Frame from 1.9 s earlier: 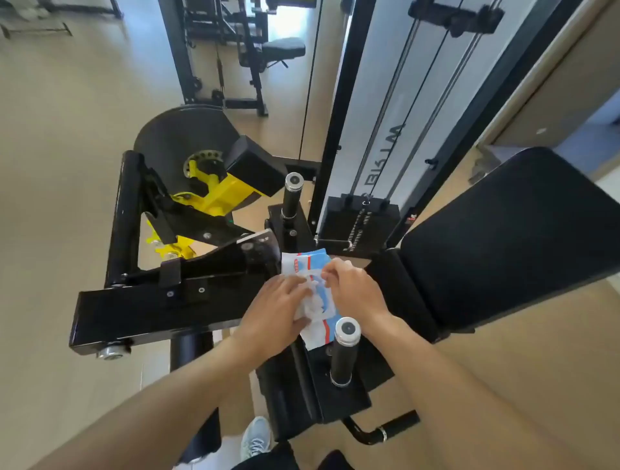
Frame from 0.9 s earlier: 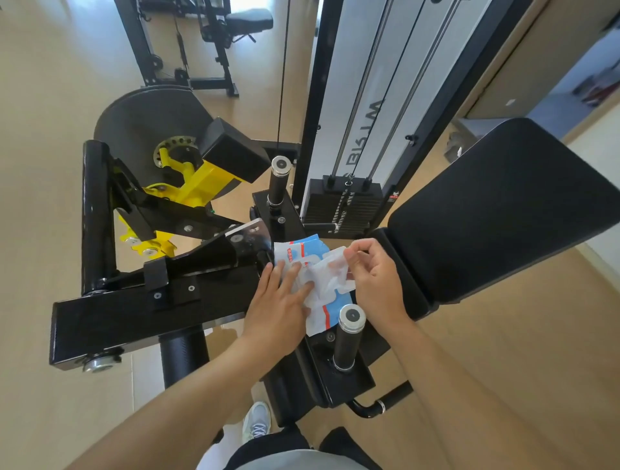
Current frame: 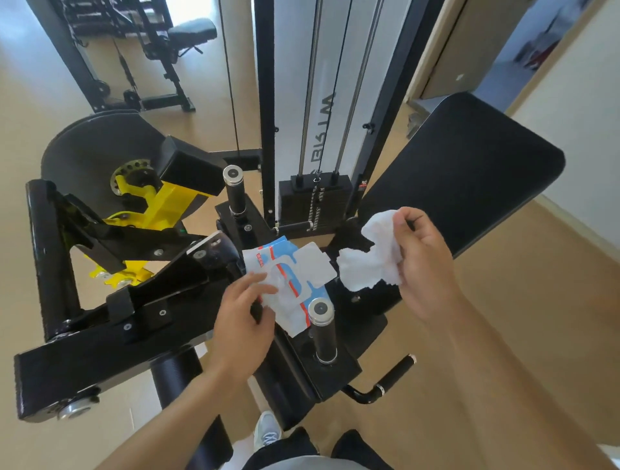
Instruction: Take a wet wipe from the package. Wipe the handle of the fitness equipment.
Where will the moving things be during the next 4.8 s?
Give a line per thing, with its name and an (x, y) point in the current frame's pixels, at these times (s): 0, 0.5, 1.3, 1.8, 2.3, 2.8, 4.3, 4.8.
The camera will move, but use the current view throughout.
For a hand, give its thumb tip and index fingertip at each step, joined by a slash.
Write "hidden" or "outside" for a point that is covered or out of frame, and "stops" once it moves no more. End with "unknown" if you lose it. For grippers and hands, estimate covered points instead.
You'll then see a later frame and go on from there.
white wet wipe: (373, 254) (454, 333) (524, 424) (455, 376) (432, 340) (352, 350) (323, 324) (327, 327)
left hand: (273, 307)/(276, 290) (473, 383)/(455, 364) (519, 402)/(515, 400) (416, 379)/(420, 387) (420, 389)/(420, 385) (372, 390)/(356, 383) (344, 330)/(317, 320) (338, 333)/(336, 321)
right hand: (395, 213)/(386, 213) (474, 259)/(465, 260) (524, 408)/(500, 385) (456, 355)/(449, 360) (426, 325)/(427, 333) (349, 347)/(351, 340) (338, 319)/(317, 300) (339, 328)/(319, 318)

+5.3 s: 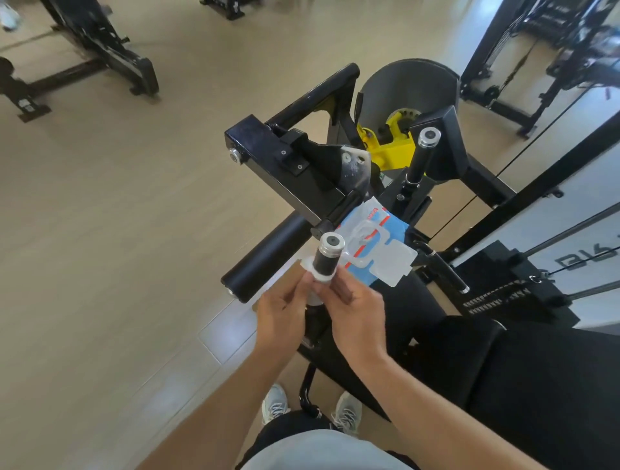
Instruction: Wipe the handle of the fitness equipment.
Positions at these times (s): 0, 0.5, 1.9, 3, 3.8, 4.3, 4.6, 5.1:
white wet wipe: (318, 274) (312, 284) (326, 307) (438, 151) (415, 162) (423, 137) (412, 175) (418, 151)
left hand: (307, 273)/(322, 273) (305, 280)/(324, 288) (323, 340)/(317, 309) (442, 139)/(439, 131) (440, 139)/(420, 132) (429, 142)/(420, 138) (433, 139)/(422, 134) (440, 132)/(426, 121)
right hand: (318, 283)/(320, 262) (310, 291)/(311, 273) (331, 308)/(322, 293) (439, 155)/(432, 152) (408, 172)/(413, 151) (423, 156)/(422, 136) (411, 180)/(413, 163) (409, 163)/(414, 145)

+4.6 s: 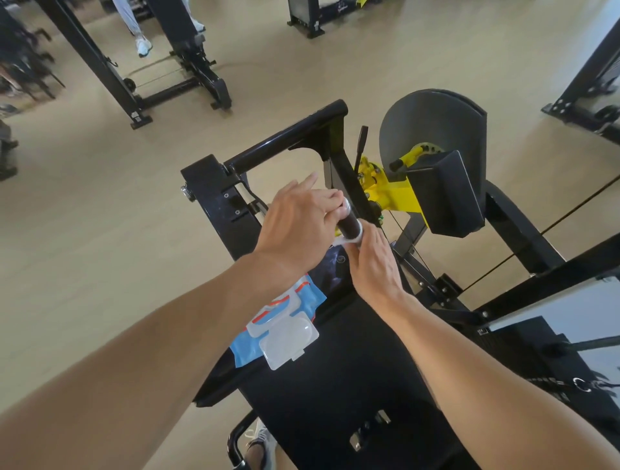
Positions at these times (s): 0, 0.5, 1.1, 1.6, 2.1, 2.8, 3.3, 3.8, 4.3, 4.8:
white wet wipe: (349, 237) (347, 214) (343, 225) (351, 240) (354, 225) (461, 340) (430, 314) (438, 340) (439, 340) (447, 353)
left hand: (339, 209)/(339, 199) (341, 204)/(339, 186) (308, 242)/(306, 205) (327, 257)/(324, 216) (334, 245)/(341, 192) (447, 355)/(462, 308) (416, 348)/(426, 320) (403, 326)/(418, 300) (397, 333)/(419, 301) (396, 334)/(419, 301)
right hand: (345, 244)/(354, 224) (332, 227)/(343, 207) (329, 231)/(339, 216) (339, 243)/(347, 232) (350, 251)/(360, 209) (464, 343)/(459, 342) (438, 312)/(426, 322) (443, 345)/(447, 338) (439, 341)/(443, 341) (447, 354)/(453, 354)

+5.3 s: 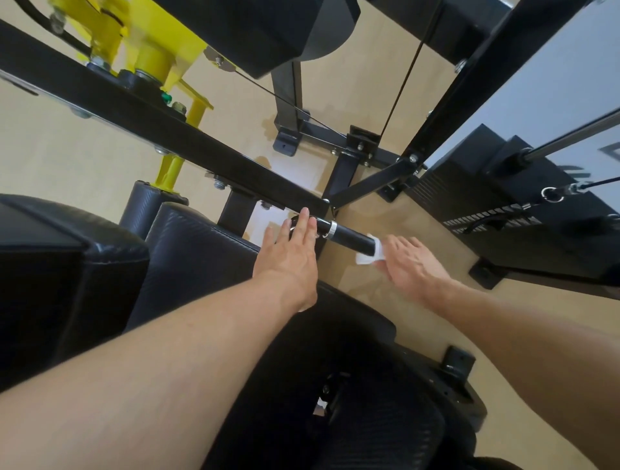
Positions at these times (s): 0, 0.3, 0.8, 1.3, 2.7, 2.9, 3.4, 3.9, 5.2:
white wet wipe: (372, 253) (358, 246) (328, 230) (253, 362) outside outside outside outside outside
left hand: (293, 283)/(311, 214) (295, 281)/(311, 213) (326, 332)/(304, 251) outside outside outside outside outside outside
right hand: (377, 256)/(382, 252) (363, 252)/(365, 241) (335, 244)/(337, 231) (257, 370)/(266, 349) outside outside outside outside outside

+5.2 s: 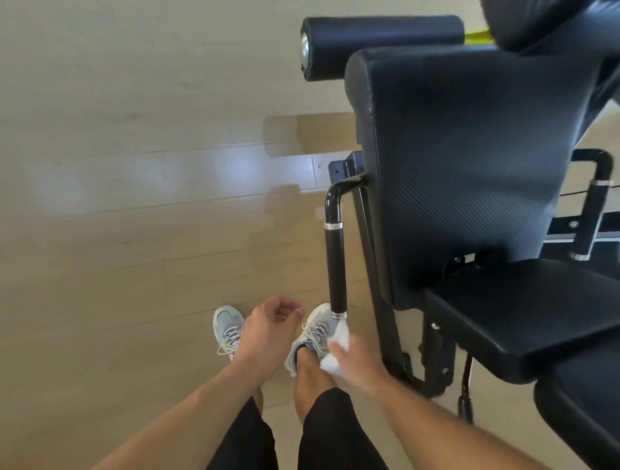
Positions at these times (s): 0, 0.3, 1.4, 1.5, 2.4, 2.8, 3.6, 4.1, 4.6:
white wet wipe: (336, 347) (375, 325) hidden hidden hidden hidden hidden hidden hidden
left hand: (298, 307)/(301, 307) (320, 312)/(325, 310) unknown
right hand: (329, 339)/(334, 350) (384, 288)/(378, 309) unknown

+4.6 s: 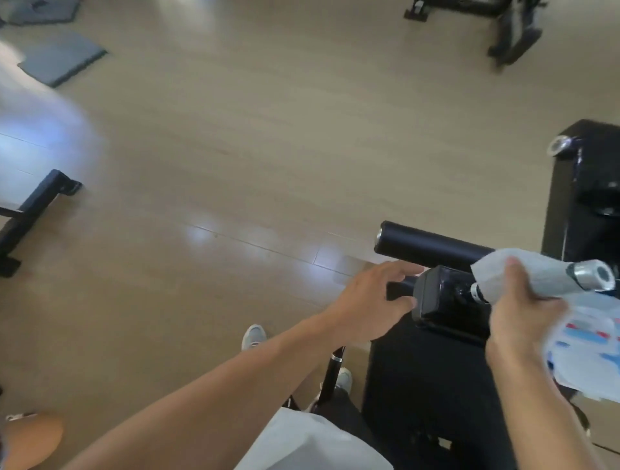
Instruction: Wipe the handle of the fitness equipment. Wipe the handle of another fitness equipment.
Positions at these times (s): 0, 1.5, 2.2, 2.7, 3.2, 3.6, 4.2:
white wet wipe: hidden (396, 5) outside outside outside outside outside

